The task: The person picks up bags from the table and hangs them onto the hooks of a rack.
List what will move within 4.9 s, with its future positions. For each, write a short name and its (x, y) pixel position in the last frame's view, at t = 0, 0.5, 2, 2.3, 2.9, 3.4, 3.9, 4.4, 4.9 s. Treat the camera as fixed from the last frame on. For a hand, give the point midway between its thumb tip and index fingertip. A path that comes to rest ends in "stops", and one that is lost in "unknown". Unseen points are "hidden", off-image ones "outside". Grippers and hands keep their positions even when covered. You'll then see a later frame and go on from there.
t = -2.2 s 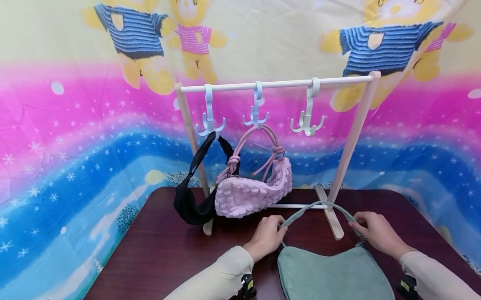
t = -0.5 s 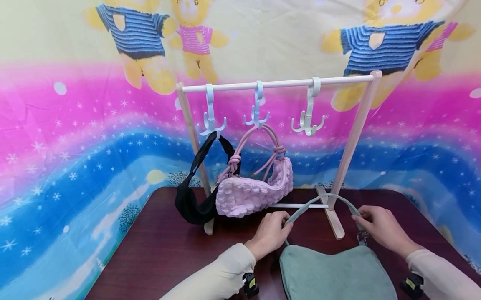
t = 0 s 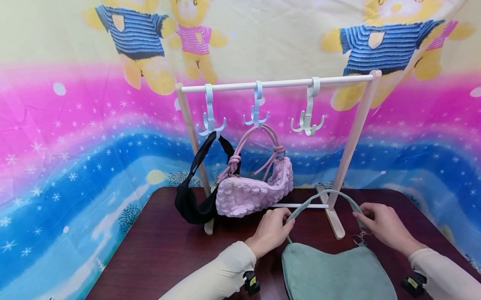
sage green shoulder bag: (337, 273) (338, 273) (337, 270) (337, 270) (336, 270) (333, 268) (332, 266) (330, 264) (328, 261)
left hand: (297, 221) (297, 220) (299, 212) (298, 212) (298, 211) (298, 207) (298, 203) (298, 202) (297, 199)
right hand: (359, 217) (362, 215) (361, 211) (362, 209) (362, 208) (362, 206) (362, 203) (362, 200) (361, 198)

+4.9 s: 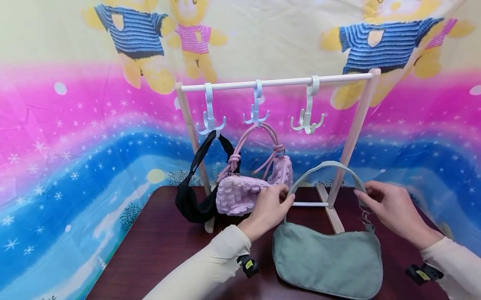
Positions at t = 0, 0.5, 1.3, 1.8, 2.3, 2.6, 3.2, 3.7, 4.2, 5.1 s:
sage green shoulder bag: (328, 258) (325, 254) (321, 246) (317, 238) (312, 227) (311, 226) (310, 224) (310, 223) (309, 221) (307, 215)
left hand: (297, 198) (297, 194) (295, 190) (294, 187) (292, 183) (292, 181) (290, 180) (290, 178) (289, 176) (287, 168)
right hand: (361, 196) (359, 191) (357, 186) (355, 182) (352, 177) (351, 175) (350, 172) (348, 168) (346, 166) (340, 158)

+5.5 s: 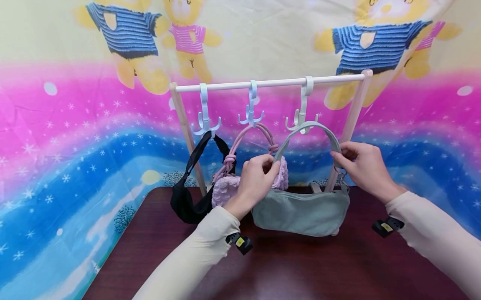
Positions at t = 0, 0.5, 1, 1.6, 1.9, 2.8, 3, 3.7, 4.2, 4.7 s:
right hand: (334, 156) (334, 154) (333, 151) (328, 152) (327, 153) (325, 155) (325, 155) (325, 158) stops

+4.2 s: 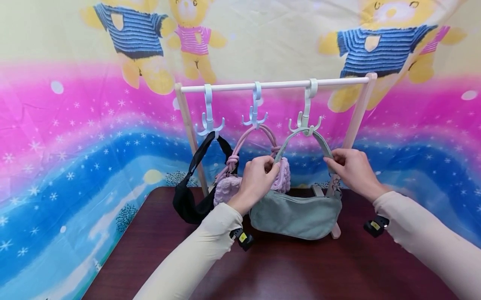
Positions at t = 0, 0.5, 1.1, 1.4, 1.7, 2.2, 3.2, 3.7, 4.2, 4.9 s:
left hand: (282, 167) (284, 169) (284, 171) (284, 172) (283, 173) (284, 174) (283, 176) stops
right hand: (328, 162) (328, 163) (330, 165) (329, 166) (328, 166) (327, 167) (322, 169) (320, 170) stops

